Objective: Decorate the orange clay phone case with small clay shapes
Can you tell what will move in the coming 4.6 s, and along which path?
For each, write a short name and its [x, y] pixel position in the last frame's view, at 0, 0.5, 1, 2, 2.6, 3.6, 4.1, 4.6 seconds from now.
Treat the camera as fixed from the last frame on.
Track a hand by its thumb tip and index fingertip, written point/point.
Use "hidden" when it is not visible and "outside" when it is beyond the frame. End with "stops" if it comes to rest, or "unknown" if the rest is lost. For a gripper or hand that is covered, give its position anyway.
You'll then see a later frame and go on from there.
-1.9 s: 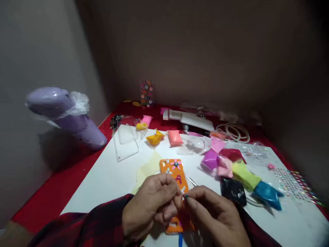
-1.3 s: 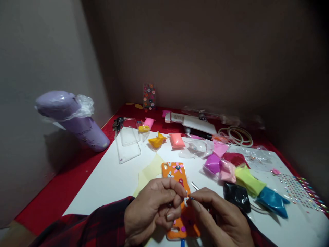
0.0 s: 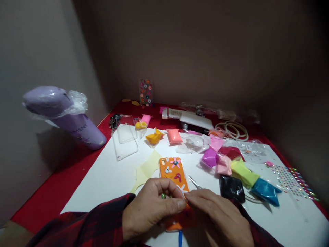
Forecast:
tiny rhinestone piece: [185, 196] [184, 197] [184, 196] [185, 195] [184, 195] [180, 144] stops
left hand: [190, 201]/[180, 203] [187, 198]/[180, 200] [184, 196]/[180, 198] [185, 192]/[182, 198] [185, 192]/[183, 200] [183, 142]/[178, 149] [183, 141]/[178, 150] [183, 139]/[178, 150]
right hand: [198, 209]/[187, 201] [194, 206]/[189, 202] [190, 202]/[187, 207] [188, 197]/[186, 202] [191, 203]/[189, 207] [183, 146]/[179, 144] stops

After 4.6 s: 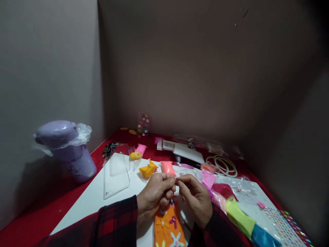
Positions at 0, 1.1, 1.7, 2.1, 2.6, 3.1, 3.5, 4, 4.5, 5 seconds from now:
left hand: [178, 176]/[174, 188] [178, 178]/[174, 188] [176, 176]/[175, 189] [176, 177]/[175, 188] [176, 178]/[174, 190] [177, 179]/[174, 190] [177, 180]/[174, 190] [178, 180]/[175, 190] [177, 181]/[174, 190] [176, 183]/[174, 188]
right hand: [179, 182]/[176, 183] [178, 184]/[175, 185] [178, 185]/[175, 186] [178, 185]/[175, 187] [178, 186]/[175, 189] [179, 188]/[174, 188] [178, 188]/[175, 189] [179, 188]/[175, 189] [180, 189]/[175, 190] [179, 186]/[176, 189]

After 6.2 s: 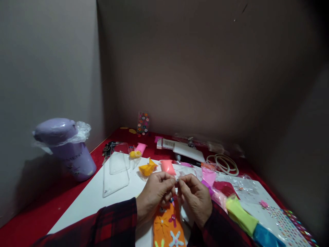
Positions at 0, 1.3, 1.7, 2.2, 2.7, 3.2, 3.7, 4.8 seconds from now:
left hand: [177, 178]/[173, 186] [176, 183]/[173, 188] [177, 182]/[174, 187] [177, 182]/[174, 188] [178, 184]/[174, 188] [179, 182]/[175, 188] [178, 180]/[175, 186] [156, 202]/[159, 206]

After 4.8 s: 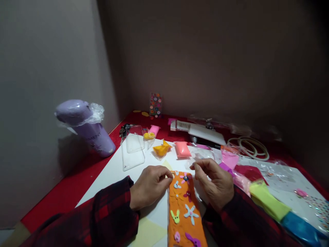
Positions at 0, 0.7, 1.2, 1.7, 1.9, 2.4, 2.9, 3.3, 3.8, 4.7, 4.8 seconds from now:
left hand: [170, 178]/[173, 182] [173, 183]/[172, 189] [170, 185]/[169, 190] [168, 186]/[166, 192] [168, 188]/[166, 191] [168, 181]/[173, 185] [167, 188]/[167, 193] [165, 183]/[174, 185] [166, 186]/[165, 188] stops

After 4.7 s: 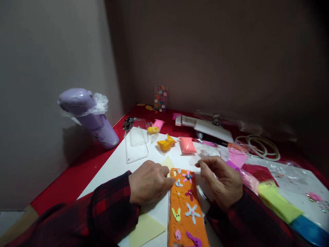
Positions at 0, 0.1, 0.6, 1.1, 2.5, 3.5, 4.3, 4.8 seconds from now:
tiny rhinestone piece: [198, 164] [198, 164] [198, 182] [191, 209] [204, 188] [199, 201] [206, 191] [213, 182]
left hand: [169, 182]/[170, 184] [169, 180]/[171, 184] [185, 183]/[182, 188] [195, 213]/[185, 217] [186, 188]/[183, 192] [186, 197]/[187, 196] [186, 189]/[185, 189] [186, 190]/[184, 189]
right hand: [201, 164]/[200, 165] [202, 164]/[200, 166] [201, 181]/[200, 186] unknown

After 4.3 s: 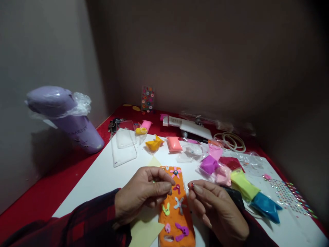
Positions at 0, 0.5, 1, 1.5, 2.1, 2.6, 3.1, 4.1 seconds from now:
tiny rhinestone piece: [191, 185] [198, 176] [198, 173] hidden hidden hidden hidden hidden
left hand: [174, 185]/[173, 185] [175, 185]/[173, 185] [176, 185]/[173, 183] [173, 183]/[175, 183] [173, 179]/[171, 197] [173, 181]/[172, 201] [171, 180]/[178, 190] [166, 169]/[163, 175]
right hand: [192, 184]/[188, 190] [200, 174]/[198, 176] [200, 174]/[200, 173] [198, 176]/[199, 184] [178, 197]/[174, 193] [178, 201]/[172, 202] unknown

